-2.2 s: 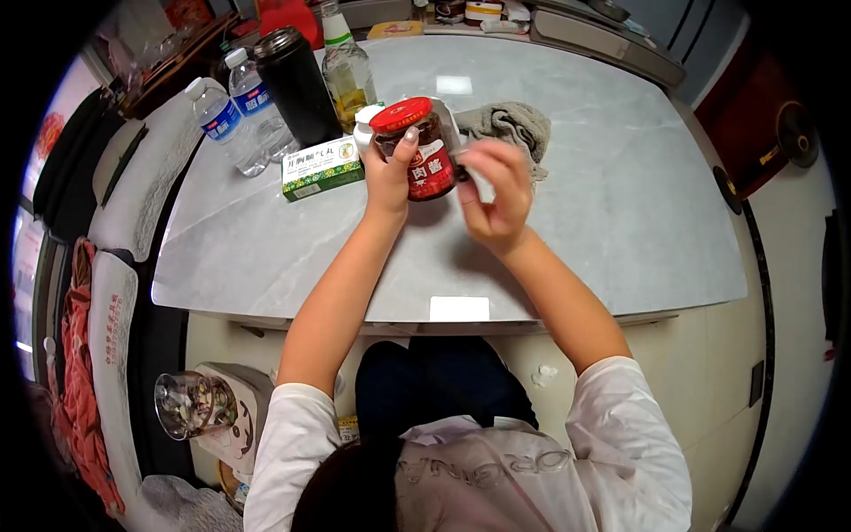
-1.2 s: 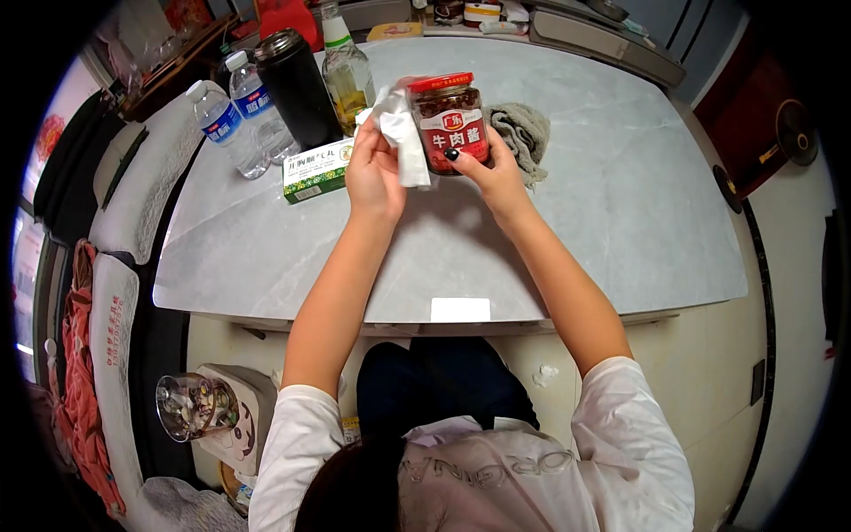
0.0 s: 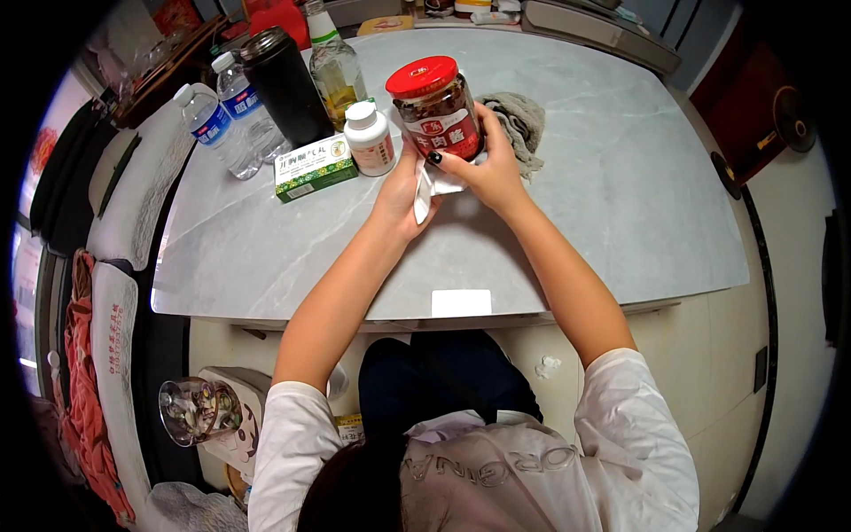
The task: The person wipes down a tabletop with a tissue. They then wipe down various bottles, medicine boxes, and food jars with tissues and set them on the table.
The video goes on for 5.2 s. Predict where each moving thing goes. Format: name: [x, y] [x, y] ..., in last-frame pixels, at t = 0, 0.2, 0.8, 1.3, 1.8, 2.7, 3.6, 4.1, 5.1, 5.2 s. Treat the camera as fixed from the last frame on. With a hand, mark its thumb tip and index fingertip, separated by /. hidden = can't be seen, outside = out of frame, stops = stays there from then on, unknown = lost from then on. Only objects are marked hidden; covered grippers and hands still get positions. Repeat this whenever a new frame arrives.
red-lidded beef sauce jar: [436, 113] [432, 118] [426, 128] [424, 137] [436, 134] [434, 141] [466, 135] [430, 162] [413, 150] [410, 150]
white tissue: [429, 182] [423, 185] [411, 191] [412, 190] [425, 197] [395, 157] [417, 144] [406, 205] [409, 201] [415, 206]
left hand: [405, 132]/[442, 128] [394, 131]/[440, 127] [376, 125]/[417, 117] [393, 136]/[430, 133] [416, 141]/[441, 139] [380, 132]/[406, 120] [418, 148]/[408, 129] [399, 139]/[437, 139] [380, 143]/[416, 130] [373, 145]/[408, 126]
right hand: [435, 161]/[462, 106] [433, 167]/[456, 112] [422, 174]/[446, 105] [424, 180]/[452, 104] [437, 178]/[453, 106] [422, 176]/[470, 105] [441, 163]/[468, 120] [433, 194]/[435, 121] [429, 182]/[444, 113] [413, 189]/[442, 116]

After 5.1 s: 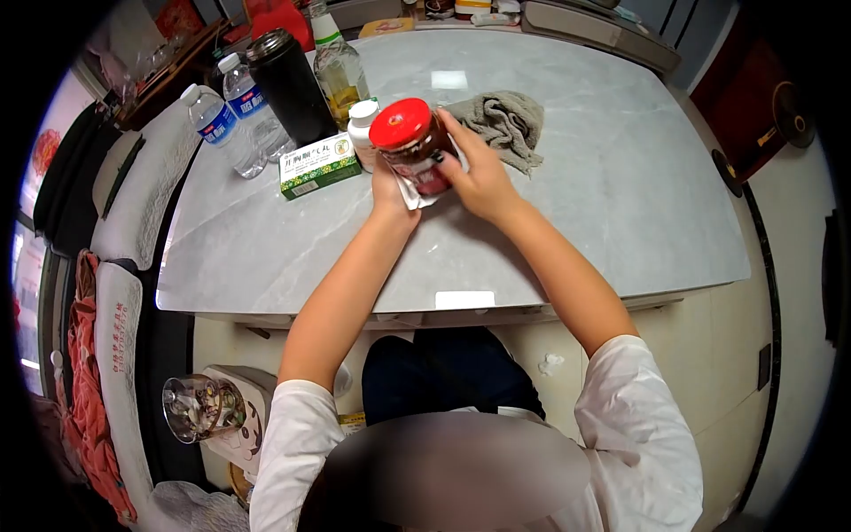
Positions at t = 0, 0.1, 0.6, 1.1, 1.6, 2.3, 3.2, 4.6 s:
red-lidded beef sauce jar: [415, 146] [411, 146] [419, 152] [417, 147] [408, 156] [424, 173] [414, 170] [418, 181]
white tissue: [411, 196] [417, 201] [408, 198] [418, 198] [389, 192] [413, 141] [393, 129] [396, 124]
left hand: [382, 140]/[417, 127] [376, 141]/[410, 123] [379, 134]/[414, 125] [371, 142]/[398, 122] [369, 133]/[403, 120] [420, 144]/[414, 136] [390, 134]/[413, 111] [367, 147]/[423, 102]
right hand: [430, 176]/[444, 110] [415, 183]/[442, 113] [428, 183]/[437, 123] [416, 181]/[444, 119] [411, 210]/[442, 115] [419, 219]/[433, 163] [422, 210]/[407, 180] [447, 217]/[411, 196]

